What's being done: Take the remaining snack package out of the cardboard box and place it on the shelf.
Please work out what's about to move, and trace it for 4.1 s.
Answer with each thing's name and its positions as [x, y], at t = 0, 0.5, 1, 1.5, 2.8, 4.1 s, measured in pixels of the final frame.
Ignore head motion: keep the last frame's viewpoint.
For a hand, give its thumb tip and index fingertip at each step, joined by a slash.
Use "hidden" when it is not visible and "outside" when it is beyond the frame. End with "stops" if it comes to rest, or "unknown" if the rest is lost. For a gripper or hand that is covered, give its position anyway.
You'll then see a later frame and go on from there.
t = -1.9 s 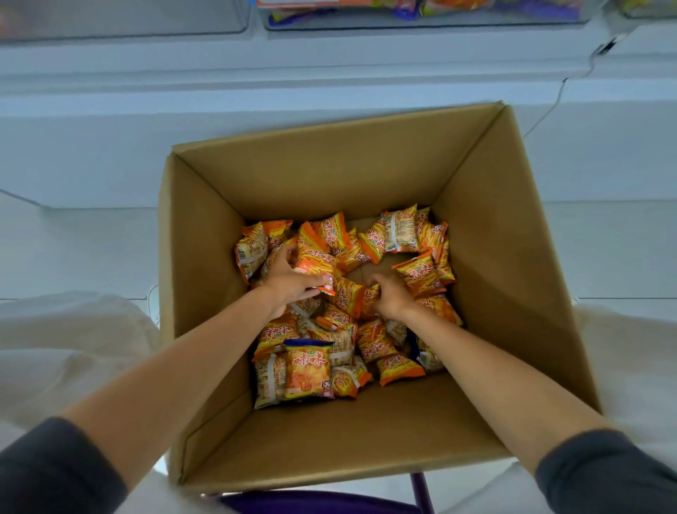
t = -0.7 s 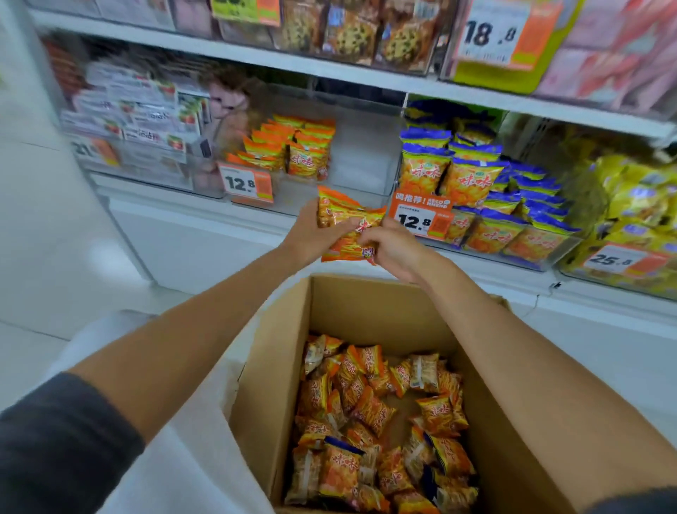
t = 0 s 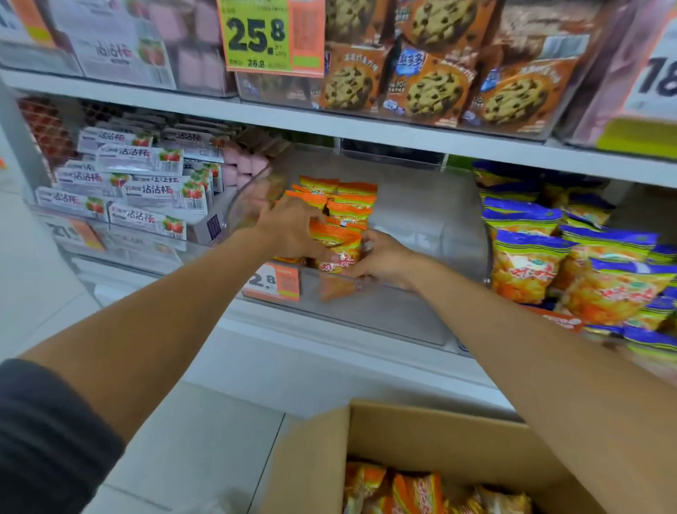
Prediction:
orange snack packet: hidden hidden hidden hidden outside [453, 505]
left hand: [340, 260]/[326, 223] [326, 261]/[334, 226] [328, 254]/[330, 216] [415, 355]/[419, 359] outside/[441, 494] [468, 486]/[471, 497]
right hand: [336, 282]/[340, 247] [337, 277]/[328, 261] [344, 281]/[335, 261] [454, 360]/[448, 354] outside outside/[478, 495]

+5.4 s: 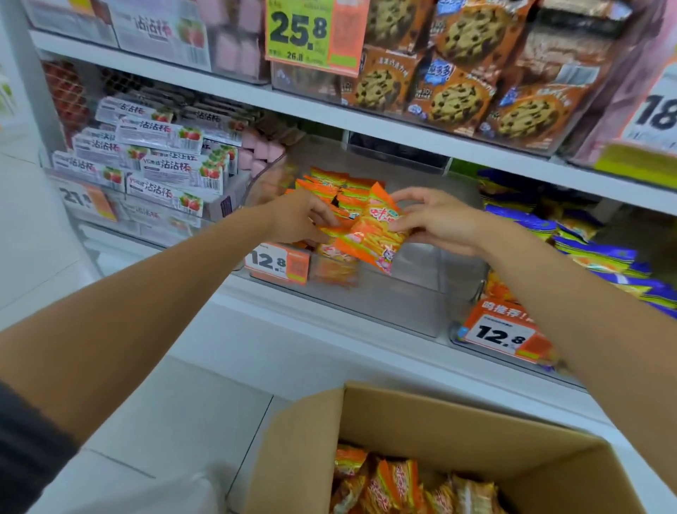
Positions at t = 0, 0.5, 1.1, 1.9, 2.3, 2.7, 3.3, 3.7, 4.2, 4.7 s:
orange snack packet: [336, 246] [331, 268] stops
orange snack packet: [372, 229] [399, 225] [401, 229] [397, 214] [394, 207] stops
orange 12.8 recommendation price tag: [508, 332] [508, 332] [508, 332] hidden hidden hidden hidden [569, 340] [530, 336] [506, 327]
left hand: [324, 244]/[336, 231] [328, 250]/[315, 254] [348, 210]/[345, 211] [366, 216]/[370, 200] [353, 220]/[353, 198] [348, 222]/[351, 203] [412, 298]/[405, 303] [440, 369]/[442, 372] [472, 353]/[475, 352] [487, 352]/[487, 325]
right hand: [386, 231]/[381, 205] [407, 233]/[410, 205] [412, 231]/[411, 210] [391, 218]/[404, 212] [378, 217]/[377, 226] [349, 218]/[365, 206] [452, 307]/[446, 299] [482, 323]/[472, 320] [546, 379]/[552, 361] [508, 378]/[516, 329]

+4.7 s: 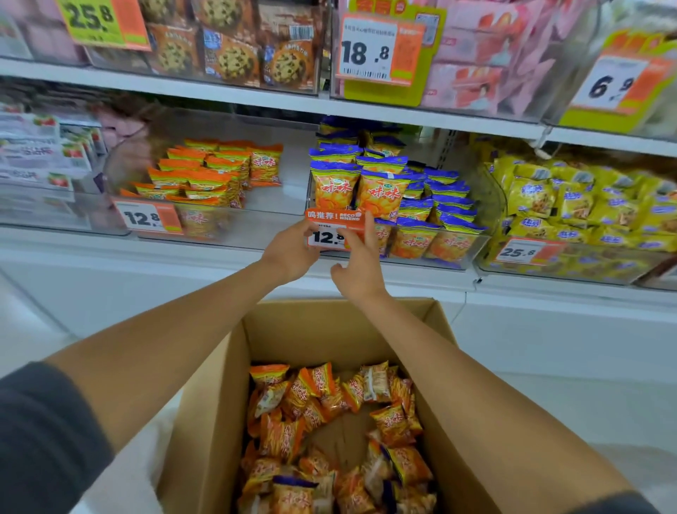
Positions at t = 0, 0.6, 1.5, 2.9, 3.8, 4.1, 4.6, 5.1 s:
orange snack packet: hidden [362, 385] [341, 391] [308, 378] [248, 215] [254, 162] [266, 160] [265, 163]
orange snack packet: hidden hidden hidden [336, 386] [252, 205] [259, 161] [268, 179] [264, 181]
left hand: [318, 249]/[320, 231] [319, 372]/[319, 367] [346, 376]/[335, 370] [316, 367]/[312, 371] [251, 227]/[257, 193] [220, 177]/[225, 147] [226, 175]/[225, 164] [226, 174]/[225, 164]
right hand: [336, 264]/[338, 229] [378, 397]/[365, 388] [346, 398]/[349, 378] [343, 371]/[339, 366] [247, 232]/[248, 186] [253, 181]/[264, 142] [268, 191]/[271, 147] [265, 179]/[271, 156]

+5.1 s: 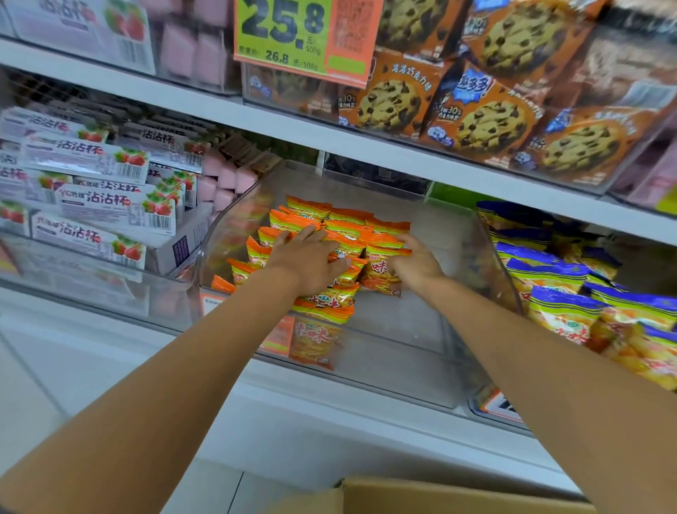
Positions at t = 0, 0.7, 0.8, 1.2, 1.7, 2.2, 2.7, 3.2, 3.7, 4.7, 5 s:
left hand: [350, 258]/[340, 239] [350, 257]/[340, 240] [350, 258]/[340, 240] [350, 272]/[338, 253] [350, 274]/[349, 250] [355, 268]/[344, 253] outside outside outside outside outside
right hand: [389, 267]/[395, 234] [360, 272]/[385, 237] [361, 281]/[388, 237] [392, 277]/[398, 257] [376, 264]/[384, 253] [386, 275]/[386, 249] outside outside outside outside outside

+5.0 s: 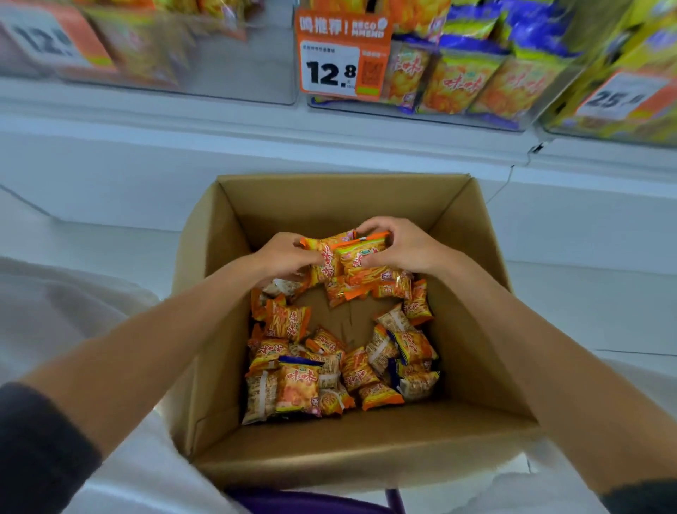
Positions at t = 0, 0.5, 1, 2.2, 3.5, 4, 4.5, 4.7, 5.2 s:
orange snack packet: [326, 258] [274, 198] outside outside outside stops
orange snack packet: [363, 261] [312, 199] outside [210, 16] stops
orange snack packet: hidden hidden hidden hidden [351, 274] [361, 276] [341, 277] [337, 287] [314, 281]
orange snack packet: [394, 284] [394, 284] [394, 284] [394, 284] [394, 284] [391, 283] [388, 282] [387, 282] [361, 277]
left hand: [327, 260]/[323, 253] [285, 185]/[301, 191] [172, 6]/outside outside [259, 145]/[251, 150] [310, 262]/[304, 264] [329, 281]/[311, 253] [333, 293]/[319, 281] [315, 288]/[305, 282]
right hand: [358, 263]/[353, 234] [299, 187]/[288, 127] [179, 1]/outside [205, 28]/outside [318, 156]/[310, 150] [353, 276]/[359, 266] [353, 273]/[348, 268] [374, 263]/[370, 257] [357, 282]/[370, 265]

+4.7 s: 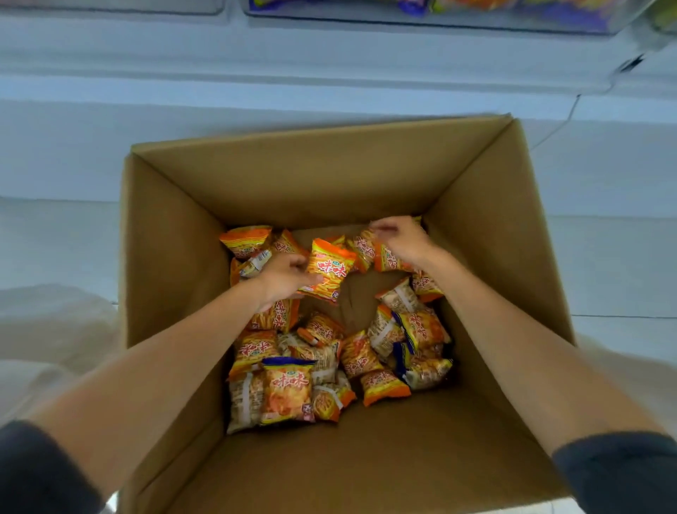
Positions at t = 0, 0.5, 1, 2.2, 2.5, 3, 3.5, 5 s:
orange snack packet: [328, 270] [300, 263] [291, 227] outside outside outside outside hidden
orange snack packet: [391, 255] [358, 253] [310, 227] outside outside outside outside hidden
orange snack packet: [334, 258] [334, 258] [334, 258] [334, 258] [334, 258] [334, 258] [334, 258] [301, 261]
left hand: [324, 278]/[308, 260] [302, 272]/[291, 262] [322, 262]/[295, 208] outside outside outside [223, 167]/[214, 166] [301, 261]/[293, 249]
right hand: [375, 235]/[370, 226] [354, 262]/[369, 235] [294, 248]/[305, 190] outside outside outside [311, 162]/[294, 161] [357, 257]/[355, 244]

